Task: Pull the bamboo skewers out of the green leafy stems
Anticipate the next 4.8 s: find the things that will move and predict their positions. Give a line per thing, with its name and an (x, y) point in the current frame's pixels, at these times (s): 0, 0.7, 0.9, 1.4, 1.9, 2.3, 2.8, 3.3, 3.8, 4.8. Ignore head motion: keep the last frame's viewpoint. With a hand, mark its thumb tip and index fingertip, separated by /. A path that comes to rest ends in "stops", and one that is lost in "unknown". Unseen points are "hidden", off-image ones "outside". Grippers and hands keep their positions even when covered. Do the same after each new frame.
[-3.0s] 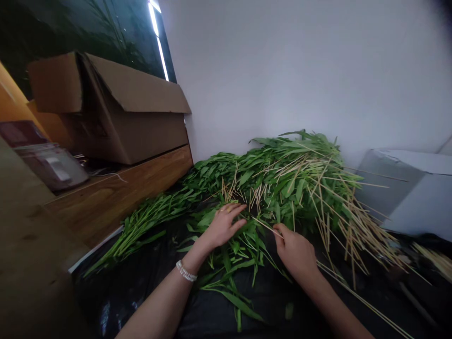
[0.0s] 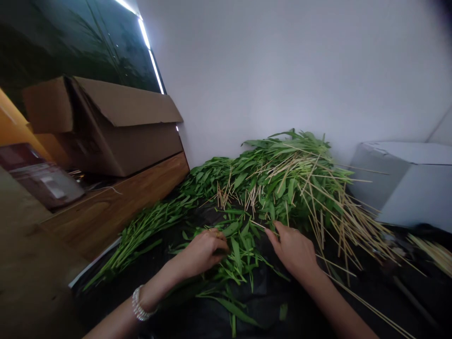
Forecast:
bamboo skewer: (268, 230) (272, 228) (272, 228) (272, 227) (266, 225) (256, 229) (255, 231) (254, 232) (255, 236) (253, 237)
small bunch of green leafy stems: hidden hidden (231, 240) (229, 214) (234, 233) (234, 234) (232, 237) stops
left hand: (227, 255)/(229, 258) (253, 256)/(250, 254) (243, 259)/(240, 254) (227, 205)/(231, 204) (238, 221)/(240, 223) (237, 222)/(238, 220) (237, 222)/(235, 221) (237, 221)/(234, 221) (239, 223)/(234, 224) (240, 223)/(237, 225)
right hand: (269, 230)/(274, 228) (274, 229)/(276, 233) (273, 229)/(276, 233) (274, 228)/(277, 233) (271, 230)/(270, 231) (266, 238)/(257, 228) (266, 241)/(256, 230) (265, 242)/(255, 230) (264, 246)/(254, 234) (262, 246)/(252, 237)

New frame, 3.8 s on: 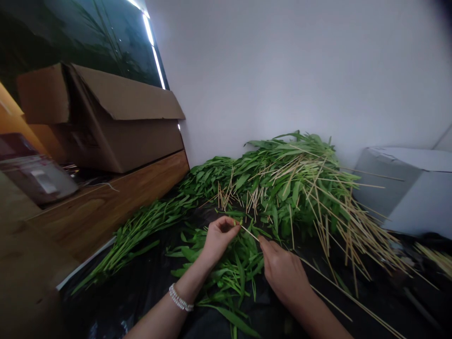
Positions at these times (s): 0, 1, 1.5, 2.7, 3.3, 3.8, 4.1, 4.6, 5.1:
bamboo skewer: (258, 240) (257, 241) (255, 242) (261, 234) (259, 235) (259, 236) (259, 237) (258, 238) (265, 228)
small bunch of green leafy stems: (238, 241) (238, 242) (245, 246) (248, 243) (248, 243) (247, 244) (247, 244) (245, 245) (248, 241)
left hand: (243, 226)/(237, 227) (244, 226)/(241, 228) (249, 233)/(250, 237) (241, 224)/(244, 217) (241, 225)/(243, 221) (243, 226)/(244, 224) (245, 227)/(244, 222) (242, 226)/(245, 231) (239, 222)/(247, 226)
right hand: (269, 252)/(258, 238) (267, 251)/(255, 241) (266, 252)/(253, 240) (272, 244)/(261, 234) (272, 246)/(260, 235) (272, 247)/(260, 235) (272, 248)/(260, 236) (270, 249)/(258, 236) (278, 241)/(268, 228)

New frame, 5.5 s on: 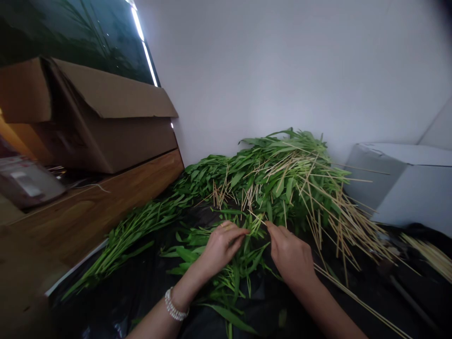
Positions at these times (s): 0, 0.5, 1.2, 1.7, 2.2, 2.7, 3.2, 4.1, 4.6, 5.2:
bamboo skewer: (264, 223) (288, 211) (284, 235) (286, 211) (290, 210) (287, 211) (288, 211) (254, 236) stops
small bunch of green leafy stems: (252, 231) (266, 209) (289, 227) (264, 213) (265, 212) (265, 212) (266, 210) (238, 241) stops
left hand: (243, 237)/(251, 234) (249, 240)/(259, 230) (242, 226)/(242, 220) (244, 231)/(249, 238) (265, 279)/(270, 273) (255, 270)/(258, 265) (260, 273)/(260, 269) (234, 220)/(233, 217) stops
right hand: (274, 234)/(265, 222) (293, 220)/(286, 211) (286, 232)/(276, 225) (291, 220)/(284, 213) (294, 218)/(287, 211) (293, 219)/(285, 212) (292, 219)/(285, 212) (261, 241)/(249, 234) stops

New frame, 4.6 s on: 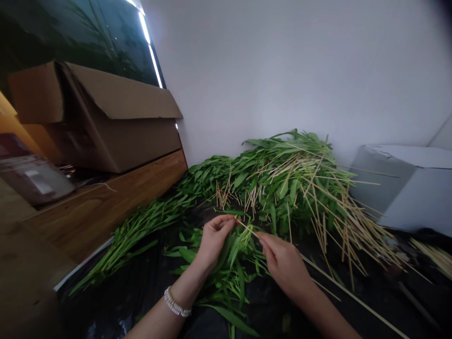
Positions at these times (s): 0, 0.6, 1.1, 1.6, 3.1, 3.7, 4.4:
bamboo skewer: (257, 236) (256, 237) (255, 237) (253, 238) (294, 213) (256, 237) (256, 236)
small bunch of green leafy stems: (241, 242) (241, 241) (240, 242) (237, 245) (269, 209) (240, 238) (240, 238)
left hand: (237, 220)/(236, 219) (239, 222)/(237, 219) (236, 220)/(238, 219) (243, 228)/(243, 229) (230, 215)/(232, 210) (234, 220)/(232, 214) (236, 221)/(236, 217)
right hand: (264, 243)/(252, 235) (263, 244)/(252, 236) (263, 244)/(251, 235) (262, 245)/(249, 236) (298, 221)/(290, 215) (265, 243)/(253, 237) (264, 244)/(252, 235)

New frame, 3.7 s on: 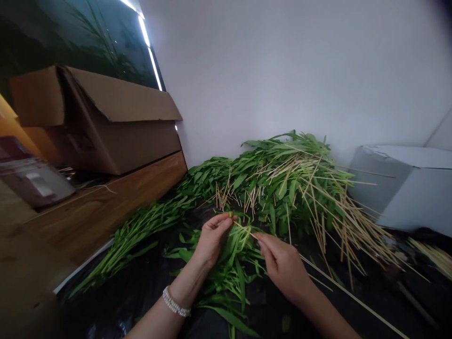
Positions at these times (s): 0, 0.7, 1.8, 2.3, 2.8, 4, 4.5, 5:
bamboo skewer: (256, 237) (255, 236) (254, 238) (264, 229) (284, 217) (257, 236) stops
small bunch of green leafy stems: (239, 239) (239, 239) (239, 241) (249, 231) (272, 212) (242, 238) stops
left hand: (233, 220)/(231, 215) (235, 222)/(235, 218) (239, 226)/(237, 225) (237, 222)/(240, 219) (273, 279)/(275, 278) (235, 222)/(235, 218) (239, 224)/(238, 222) (239, 225)/(238, 225)
right hand: (264, 244)/(253, 237) (264, 245)/(252, 235) (264, 247)/(251, 236) (272, 238)/(261, 228) (289, 225)/(281, 217) (265, 245)/(252, 234) stops

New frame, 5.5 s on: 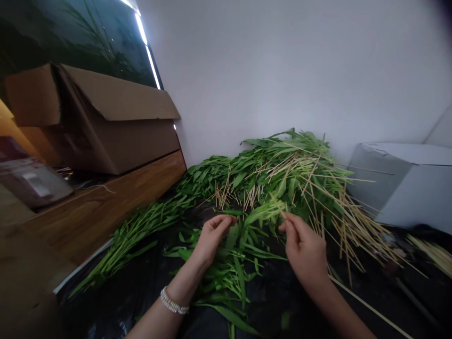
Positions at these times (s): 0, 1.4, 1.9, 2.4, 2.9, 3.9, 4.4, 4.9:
bamboo skewer: (284, 215) (257, 237) (256, 237) (255, 239) (254, 239) (279, 218) stops
small bunch of green leafy stems: (266, 212) (241, 241) (241, 241) (240, 242) (241, 242) (269, 211) stops
left hand: (233, 218)/(236, 219) (234, 221)/(236, 218) (235, 222)/(237, 220) (239, 225)/(238, 219) (240, 228)/(239, 227) (244, 312)/(251, 301) (244, 235)/(246, 236) (239, 294)/(249, 281)
right hand: (288, 226)/(280, 216) (263, 241)/(252, 238) (262, 242)/(251, 241) (261, 243)/(250, 241) (260, 244)/(249, 241) (284, 224)/(277, 220) stops

